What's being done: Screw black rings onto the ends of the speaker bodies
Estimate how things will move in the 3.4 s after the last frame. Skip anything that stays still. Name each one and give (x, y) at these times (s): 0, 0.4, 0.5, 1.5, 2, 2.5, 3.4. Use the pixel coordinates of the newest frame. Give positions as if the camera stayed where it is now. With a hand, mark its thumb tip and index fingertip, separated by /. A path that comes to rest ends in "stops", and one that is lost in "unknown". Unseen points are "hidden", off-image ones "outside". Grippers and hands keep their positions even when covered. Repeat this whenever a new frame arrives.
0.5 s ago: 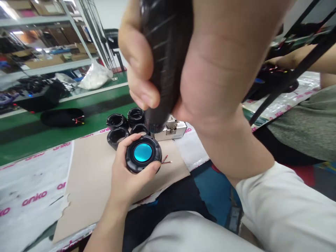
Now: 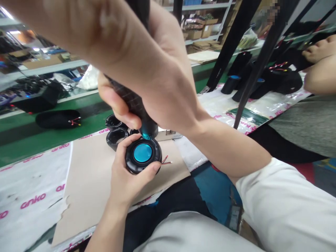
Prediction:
black electric screwdriver: hidden (186, 58) (193, 65) hidden hidden (192, 52) (108, 67)
black speaker body with blue end: (143, 155) (143, 156) (144, 156) (144, 156) (148, 168) (142, 153) (142, 154)
left hand: (158, 158)/(139, 137) (157, 159)/(139, 138) (157, 160)/(138, 138) (160, 160)/(139, 138) (161, 158)/(146, 148) (157, 159)/(137, 136) (162, 162)/(131, 129)

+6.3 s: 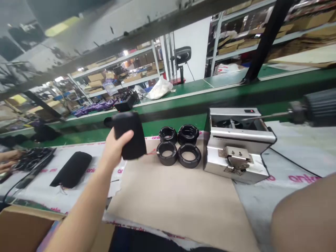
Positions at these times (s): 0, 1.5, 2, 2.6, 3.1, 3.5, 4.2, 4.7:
black electric screwdriver: hidden hidden (187, 155) (165, 149) (173, 154) (181, 169) (195, 182) hidden
black speaker body with blue end: (130, 135) (133, 127) stops
black speaker body with blue end: (109, 122) (136, 169) (134, 176) (131, 178) (122, 180) (126, 185) (148, 194) (154, 193)
black plastic ring: hidden hidden hidden hidden (152, 150) (153, 160) (165, 165) (166, 188)
left hand: (134, 131)/(129, 128) (146, 179)/(128, 161) (147, 187)/(128, 165) (143, 192)/(126, 167) (131, 188)/(127, 160) (134, 207)/(133, 160) (159, 222)/(151, 165) (181, 211)/(156, 170)

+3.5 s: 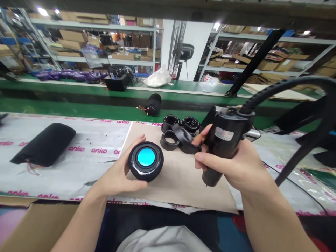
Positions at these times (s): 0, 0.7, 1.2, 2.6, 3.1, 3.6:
black electric screwdriver: (222, 146) (223, 158) hidden (232, 159) (221, 157) (214, 169)
black speaker body with blue end: (146, 161) (175, 168) (194, 165) (197, 163) (196, 162) (194, 164)
black plastic ring: (185, 138) (191, 145) (187, 165) (192, 163) (190, 163) (188, 165)
left hand: (149, 182)/(143, 139) (176, 193)/(165, 146) (195, 184)/(184, 148) (203, 186)/(170, 139) (200, 186)/(174, 138) (200, 190)/(175, 137)
right hand: (192, 152)/(201, 137) (197, 163)/(204, 148) unknown

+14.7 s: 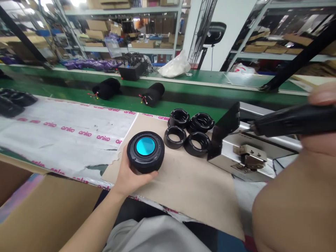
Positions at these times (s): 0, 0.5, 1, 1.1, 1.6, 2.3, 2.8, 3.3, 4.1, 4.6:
black electric screwdriver: hidden (174, 138) (259, 80) (322, 76) (202, 108) (171, 130) (226, 174) (180, 200) (203, 202) (275, 196)
black speaker body with blue end: (146, 151) (139, 147) (133, 156) (132, 157) (137, 164) (142, 165) (133, 164) (129, 162) (134, 156) (176, 168)
black plastic ring: hidden hidden hidden hidden hidden hidden (190, 182) (186, 184) (203, 187) (193, 167)
left hand: (156, 168)/(137, 140) (133, 165)/(119, 142) unknown

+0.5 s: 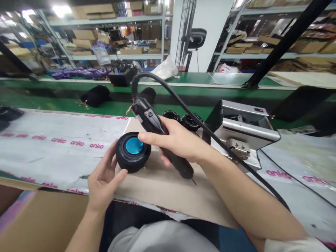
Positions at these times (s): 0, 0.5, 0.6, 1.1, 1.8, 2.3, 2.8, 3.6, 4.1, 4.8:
black electric screwdriver: (163, 139) (220, 85) (260, 80) (186, 109) (164, 132) (216, 168) (178, 199) (199, 198) (249, 181) (214, 157)
black speaker body with blue end: (133, 151) (128, 160) (127, 162) (133, 168) (137, 168) (128, 169) (125, 167) (128, 160) (169, 167) (169, 168)
black plastic ring: hidden hidden hidden hidden hidden (185, 180) (182, 182) (198, 183) (183, 164) (172, 162)
right hand: (135, 140)/(150, 133) (180, 100)/(190, 91) (210, 78)/(217, 72) (166, 123)/(176, 109) (166, 143)/(165, 132) (209, 185)/(204, 165) (191, 210)/(178, 190) (207, 209)/(198, 191) (195, 190)/(201, 167) (176, 185)/(182, 141)

